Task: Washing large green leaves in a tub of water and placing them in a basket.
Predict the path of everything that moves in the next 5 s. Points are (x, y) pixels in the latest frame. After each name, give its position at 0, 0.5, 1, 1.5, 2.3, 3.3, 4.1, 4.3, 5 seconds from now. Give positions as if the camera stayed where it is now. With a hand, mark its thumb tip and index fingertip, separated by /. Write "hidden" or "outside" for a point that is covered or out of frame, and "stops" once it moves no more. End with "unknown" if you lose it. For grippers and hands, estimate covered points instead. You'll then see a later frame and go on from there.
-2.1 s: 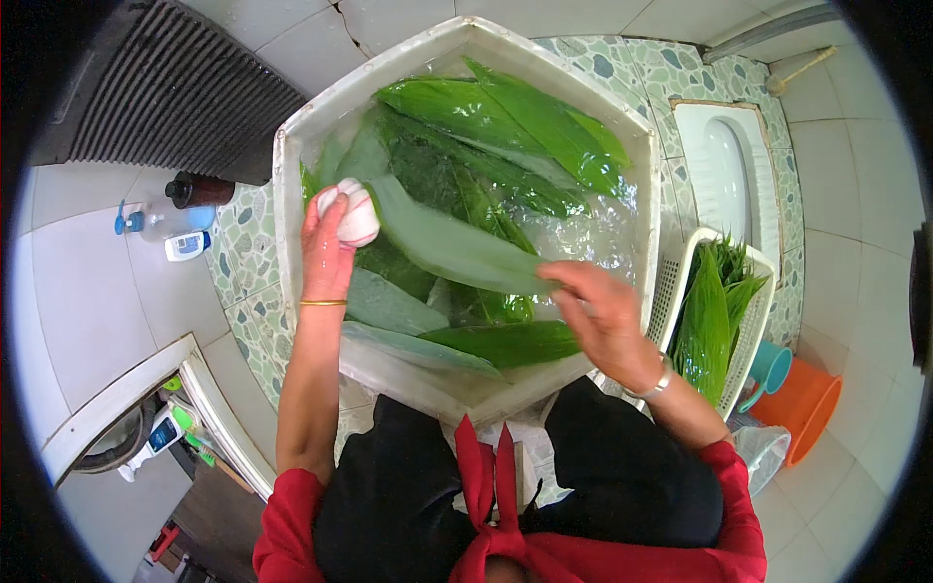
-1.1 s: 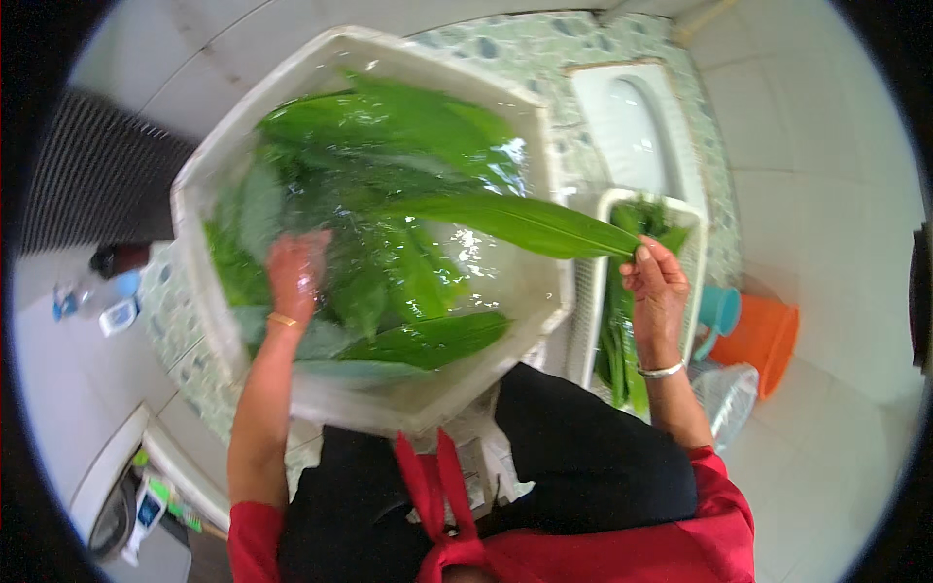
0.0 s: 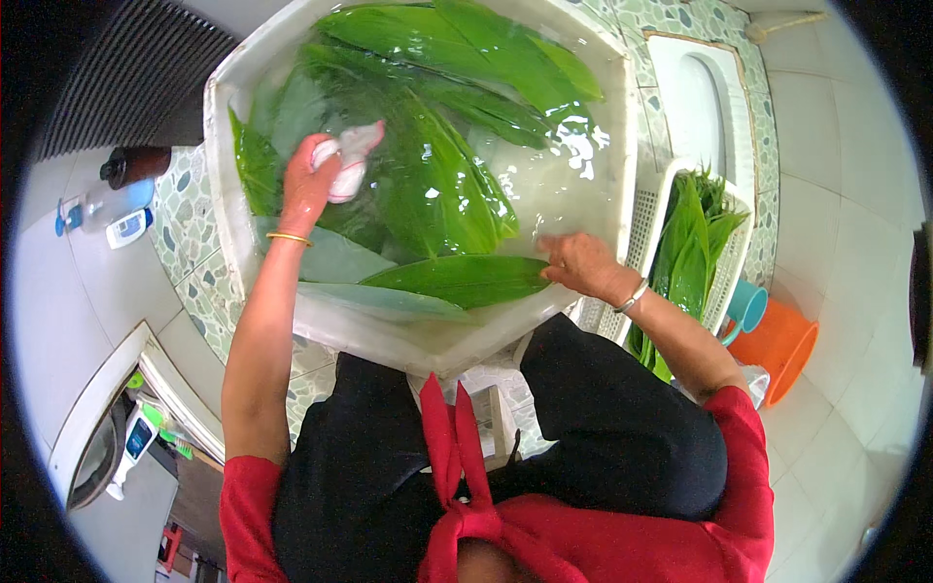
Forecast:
white and pink cloth: (347, 160) (330, 160) (442, 191) (384, 126) (469, 178) (345, 154) (303, 174) (298, 180) (385, 128)
broad glossy green leaf: (459, 278) (506, 85) (395, 123) (460, 168) (394, 136) (683, 275) (697, 272) stops
broad green leaf: hidden hidden hidden hidden hidden (386, 227) (374, 205) (404, 164) (443, 184)
left hand: (336, 156)/(331, 142) (316, 149)/(318, 138) (457, 211)/(446, 170) (367, 133)/(382, 118) (461, 187)/(464, 165) (342, 155)/(343, 129) (283, 161)/(288, 150) (282, 167)/(285, 155) (373, 139)/(383, 126)
right hand: (550, 273)/(550, 256) (661, 113)/(633, 99) (495, 209)/(483, 193) (558, 214)/(541, 201) (491, 229)/(470, 210) (671, 347)/(673, 349) (442, 277)/(458, 259) (495, 187)/(505, 184) (519, 214)/(512, 215)

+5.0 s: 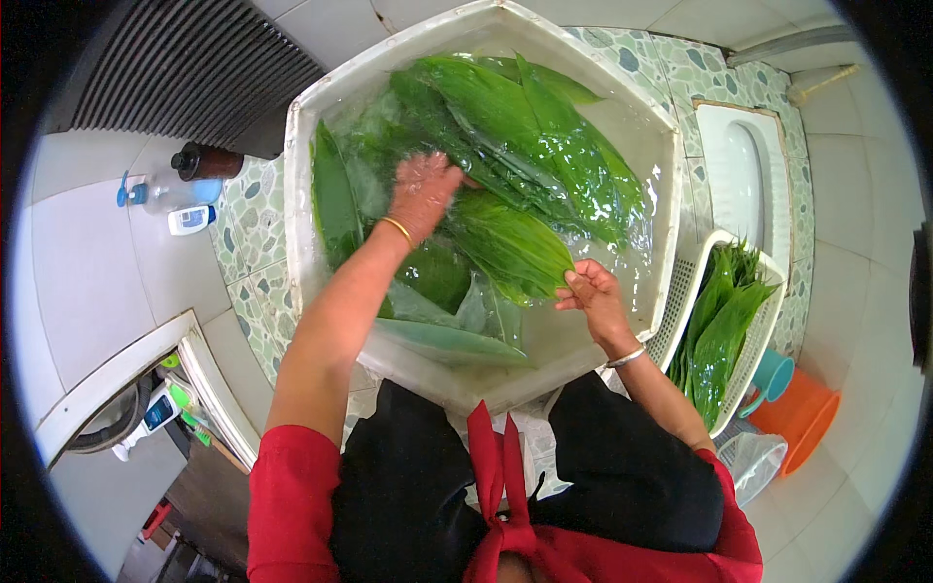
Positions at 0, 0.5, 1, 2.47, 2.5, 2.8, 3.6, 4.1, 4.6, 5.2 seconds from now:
white and pink cloth: (455, 176) (542, 242) (452, 187) (463, 191) (460, 185) (410, 181) (411, 191) (393, 195) (543, 271) (432, 196)
broad green leaf: (503, 238) (435, 204) (531, 242) (558, 265) (573, 265) (732, 286) (718, 335) stops
glossy green leaf: hidden hidden hidden hidden hidden (497, 254) (497, 254) (497, 254) (437, 230) (527, 256)
left hand: (443, 185)/(453, 174) (544, 255)/(546, 236) (441, 190)/(450, 177) (453, 189)/(473, 181) (444, 185)/(465, 178) (394, 186)/(422, 159) (405, 184)/(405, 163) (385, 176)/(387, 165) (545, 288)/(549, 262) (420, 207)/(431, 185)
right hand: (569, 274)/(563, 274) (567, 255)/(559, 260) (628, 255)/(621, 263) (642, 341)/(635, 321) (657, 344)/(653, 324) (797, 372)/(795, 365) (698, 404)/(691, 407) (668, 357)/(670, 351) (539, 278)/(536, 271) (616, 281)/(608, 275)

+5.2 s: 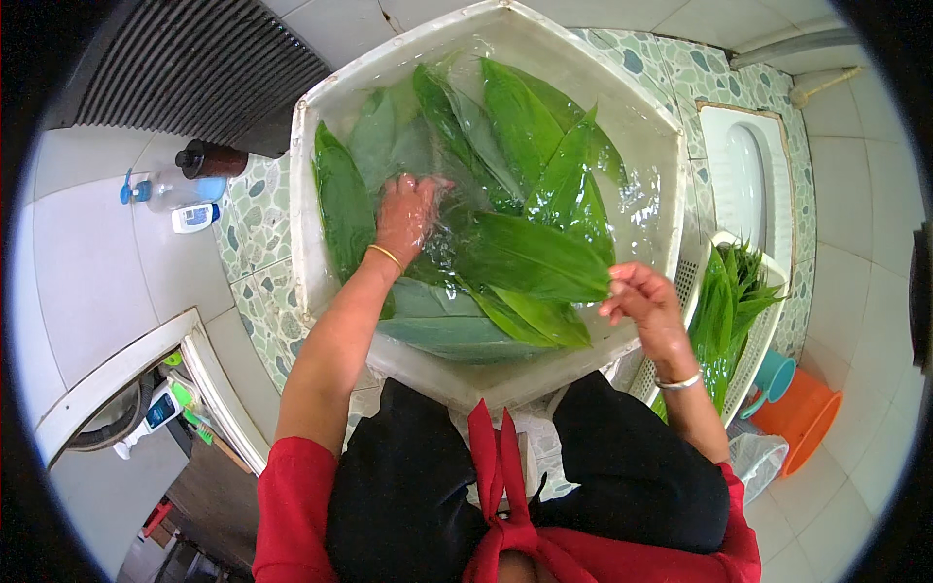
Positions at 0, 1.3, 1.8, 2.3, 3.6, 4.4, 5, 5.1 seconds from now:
white and pink cloth: (434, 197) (446, 202) (417, 198) (403, 223) (351, 206) (343, 251) (314, 250) (311, 259)
glossy green leaf: (528, 257) (566, 259) (754, 330) (735, 313) stops
long bright green leaf: hidden (516, 283) (516, 283) (516, 283) (516, 283) (474, 238) (522, 147) (522, 147)
left hand: (423, 208)/(433, 186) (438, 207)/(455, 188) (403, 218)/(413, 190) (395, 208)/(397, 195) (323, 195)/(339, 168) (319, 244)/(328, 221) (300, 244)/(298, 224) (302, 252)/(295, 233)
right hand: (617, 281)/(609, 275) (633, 304)/(624, 284) (738, 421)/(735, 418) (703, 362)/(710, 350) (581, 215)/(596, 184) (541, 261)/(555, 259) (465, 271)/(469, 252) (426, 282)/(435, 270)

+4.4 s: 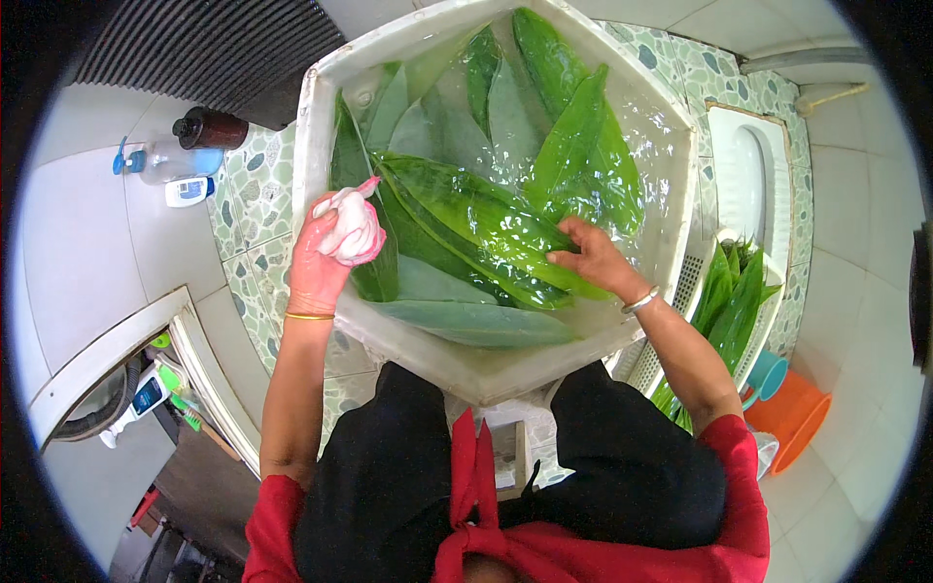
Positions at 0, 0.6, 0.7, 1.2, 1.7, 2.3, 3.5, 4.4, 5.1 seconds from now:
white and pink cloth: (351, 224) (322, 221) (318, 231) (318, 237) (326, 235) hidden (328, 237) (565, 206) (566, 201)
long bright green leaf: (488, 219) (549, 128) (549, 128) (549, 128) (549, 128) (549, 128) hidden hidden hidden
dark green leaf: (357, 182) (357, 182) (357, 182) (413, 110) (431, 114) (431, 114) (431, 114) hidden hidden
long leaf with gray-green underside: (474, 324) (474, 324) (474, 324) (474, 324) (479, 325) (504, 57) hidden hidden hidden
wide dark green leaf: hidden hidden hidden hidden hidden hidden (454, 94) (461, 119) (465, 120)
left hand: (327, 215)/(337, 192) (308, 215)/(306, 193) (309, 223)/(302, 203) (311, 231)/(305, 212) (320, 228)/(311, 209) unknown
right hand: (554, 245)/(567, 245) (481, 250)/(484, 231) (437, 261)/(446, 249) (502, 120)/(498, 100) (473, 316)/(469, 286) (594, 134)/(563, 101) (473, 87)/(468, 55) (586, 200)/(554, 198) (593, 211)/(574, 202)

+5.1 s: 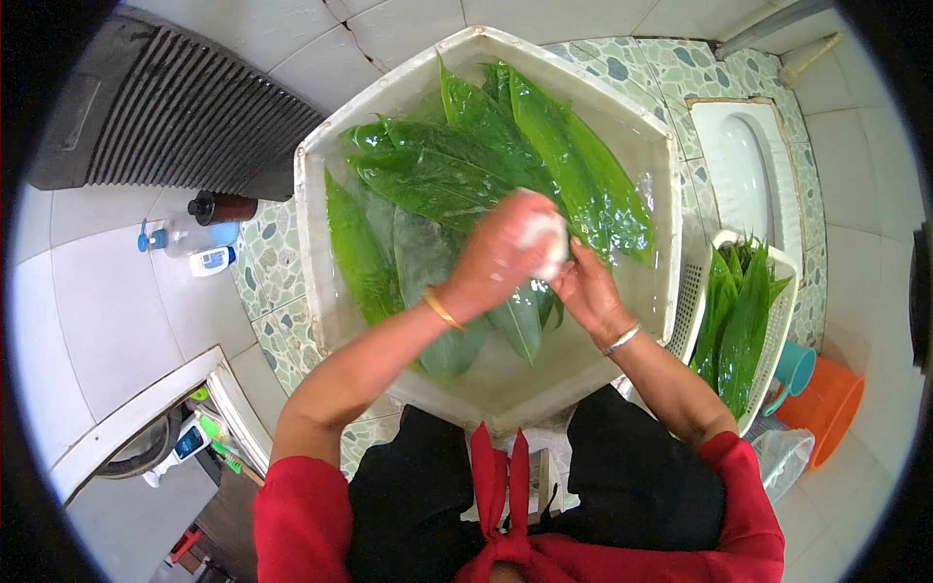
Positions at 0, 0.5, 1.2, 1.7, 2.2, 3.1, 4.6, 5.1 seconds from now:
white and pink cloth: (542, 240) (452, 199) (470, 254) (486, 200) (441, 195) (357, 298) (489, 209) (408, 200)
wide dark green leaf: (437, 178) (552, 210) (484, 173) (562, 245) (764, 288) (715, 344) stops
large green leaf with pale underside: hidden hidden hidden hidden hidden hidden (496, 245) (616, 216)
left hand: (536, 234)/(539, 207) (447, 206)/(455, 186) (471, 262)/(468, 221) (469, 210)/(475, 188) (448, 204)/(442, 164) (351, 289)/(356, 267) (482, 228)/(500, 214) (398, 209)/(399, 188)
right hand: (579, 241)/(560, 235) (667, 234)/(644, 224) (539, 303)/(519, 278) (592, 322)/(571, 298) (788, 380)/(780, 371) (651, 342)/(651, 333) (565, 282)/(560, 272) (746, 272)/(729, 234)

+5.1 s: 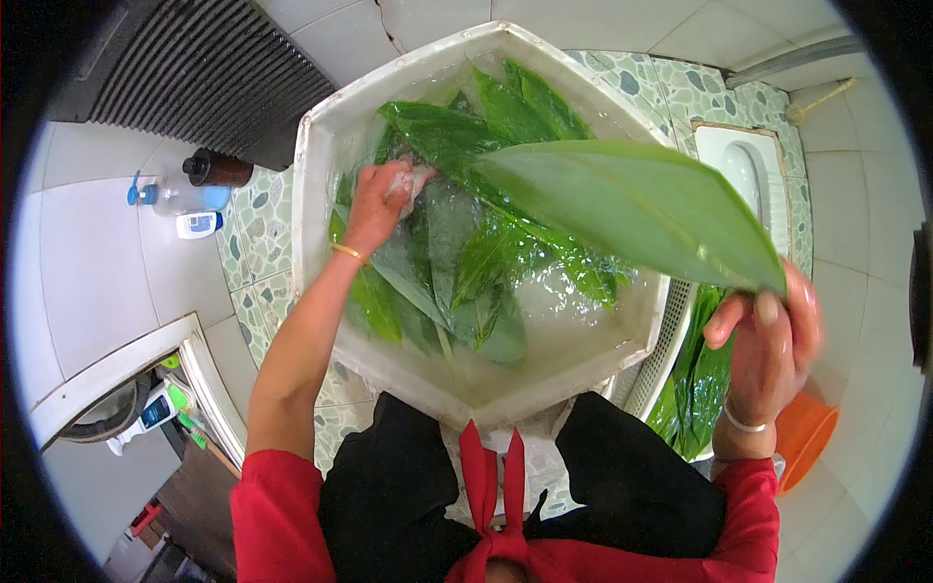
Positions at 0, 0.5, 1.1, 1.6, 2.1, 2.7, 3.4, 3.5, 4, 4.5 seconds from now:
white and pink cloth: (410, 184) (400, 243) (481, 208) (428, 185) (430, 192) (408, 212) (555, 209) (547, 207) (452, 170) (497, 206)
large green leaf with pale underside: (641, 207) (491, 194) (529, 253) (743, 304) (755, 335) stops
broad dark green leaf: (445, 138) (445, 138) (445, 138) (445, 138) (445, 138) (485, 130) (450, 142) (448, 143) (512, 221) (520, 244)
left hand: (399, 191)/(403, 170) (407, 235)/(403, 218) (468, 214)/(486, 197) (418, 189)/(429, 170) (421, 179)/(424, 165) (391, 194)/(402, 181) (539, 217)/(552, 196) (536, 216)/(551, 198) (452, 166)/(451, 153) (482, 213)/(498, 200)
right hand: (746, 283)/(733, 245) (580, 282)/(583, 258) (597, 289)/(589, 269) (763, 375)/(767, 358) (705, 450)/(719, 441) (568, 177)/(577, 174) (541, 232)/(538, 219) (542, 240)/(539, 227) (586, 267)/(588, 258) (585, 273)/(581, 259)

